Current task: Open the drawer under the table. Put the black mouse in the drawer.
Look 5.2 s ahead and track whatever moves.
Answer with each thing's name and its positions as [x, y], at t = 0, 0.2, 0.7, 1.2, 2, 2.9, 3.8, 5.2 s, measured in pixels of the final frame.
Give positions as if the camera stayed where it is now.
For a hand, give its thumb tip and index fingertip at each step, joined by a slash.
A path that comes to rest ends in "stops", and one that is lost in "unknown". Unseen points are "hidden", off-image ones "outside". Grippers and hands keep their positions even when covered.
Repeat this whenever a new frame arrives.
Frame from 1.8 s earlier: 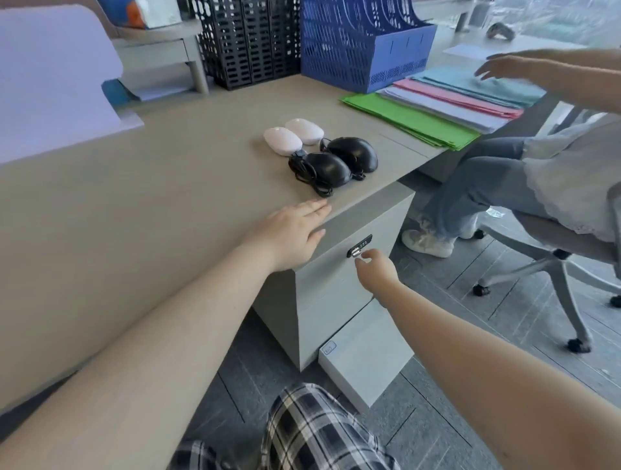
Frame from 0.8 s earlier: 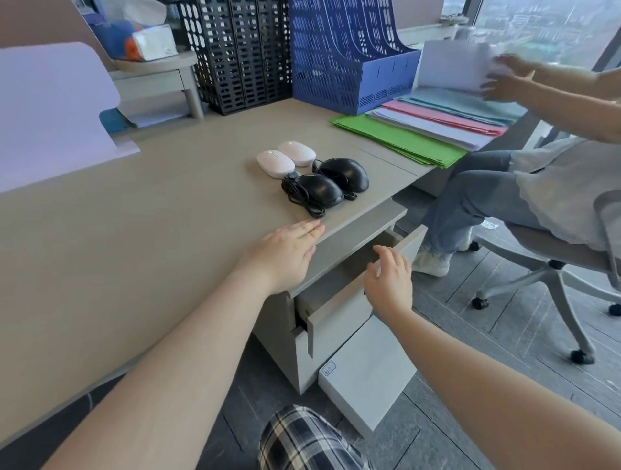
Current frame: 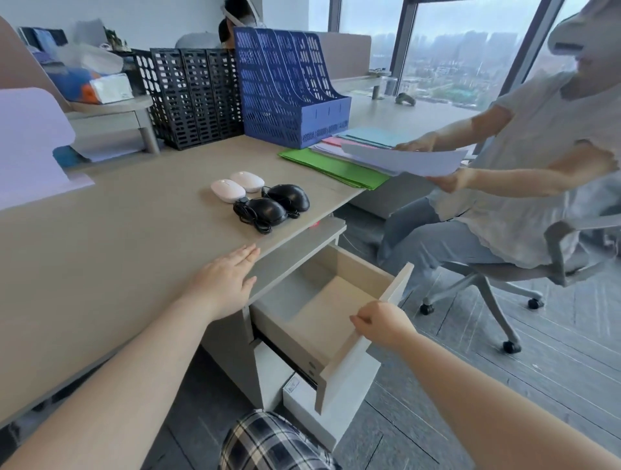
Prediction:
top cabinet drawer: [332, 315] [339, 322] [350, 334] [345, 343] stops
black wired mouse: [264, 212] [264, 212] [264, 212] [264, 212] [269, 215] [331, 268] [317, 306] [313, 308]
black wired mouse: [288, 199] [288, 199] [288, 199] [288, 199] [291, 198] [350, 247] [326, 289] [334, 293]
left hand: [254, 271]/[257, 240] [251, 274]/[254, 243] [252, 276]/[254, 246] [270, 243]/[243, 215] [282, 228]/[265, 202] [346, 289]/[331, 253] [329, 320]/[314, 303] [304, 212]/[297, 223]
right hand: [355, 315]/[372, 333] [376, 326]/[390, 346] [381, 322]/[393, 343] [304, 238]/[312, 252] [281, 199]/[299, 192] [339, 247]/[353, 242] [317, 292]/[332, 284] [318, 210]/[323, 225]

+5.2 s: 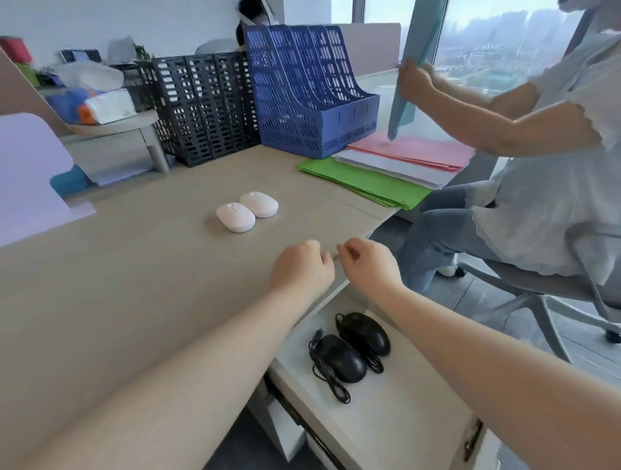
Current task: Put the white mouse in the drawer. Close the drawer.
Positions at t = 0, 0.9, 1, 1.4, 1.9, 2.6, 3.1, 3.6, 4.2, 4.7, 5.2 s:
top cabinet drawer: [383, 392] [383, 392] [383, 392] [383, 392] [383, 392] [383, 392] [383, 392] [383, 392] [391, 394] [363, 379] [344, 342]
white wireless mouse: [235, 216] [240, 214] [241, 216] [242, 234] [287, 280] [387, 399] [396, 419] [398, 425] [386, 432] stops
white wireless mouse: [258, 204] [254, 200] [256, 201] [271, 212] [334, 261] [410, 372] [405, 393] [404, 394] [419, 412] stops
left hand: [323, 247]/[315, 260] [267, 222]/[225, 197] [269, 226]/[226, 198] [270, 246]/[224, 214] [319, 292]/[261, 247] [412, 410]/[359, 352] [415, 430]/[375, 382] [413, 443]/[370, 383] [377, 321]/[366, 305] [279, 256]/[263, 240] [271, 254]/[252, 237]
right hand: [342, 243]/[349, 260] [253, 206]/[272, 196] [256, 209]/[273, 201] [271, 221]/[292, 212] [332, 269]/[352, 247] [406, 379]/[425, 378] [409, 402]/[420, 382] [404, 406]/[420, 385] [489, 376]/[524, 367] [466, 352]/[447, 358] [373, 341]/[364, 335]

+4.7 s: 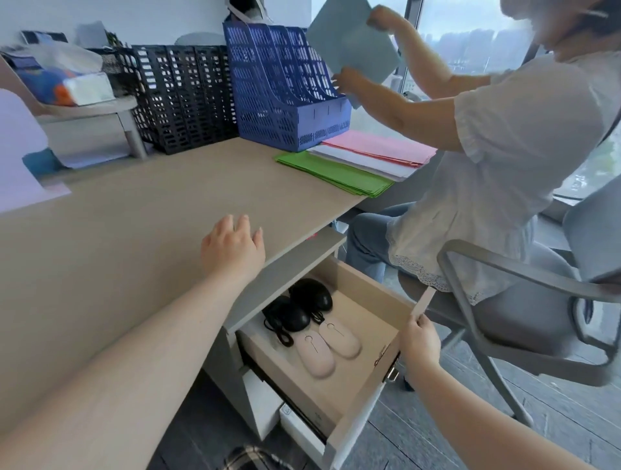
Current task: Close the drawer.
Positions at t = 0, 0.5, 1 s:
top cabinet drawer: [332, 354] [318, 323] [305, 314]
right hand: [417, 317]/[402, 323] [340, 312]/[332, 309] [309, 289]/[303, 294]

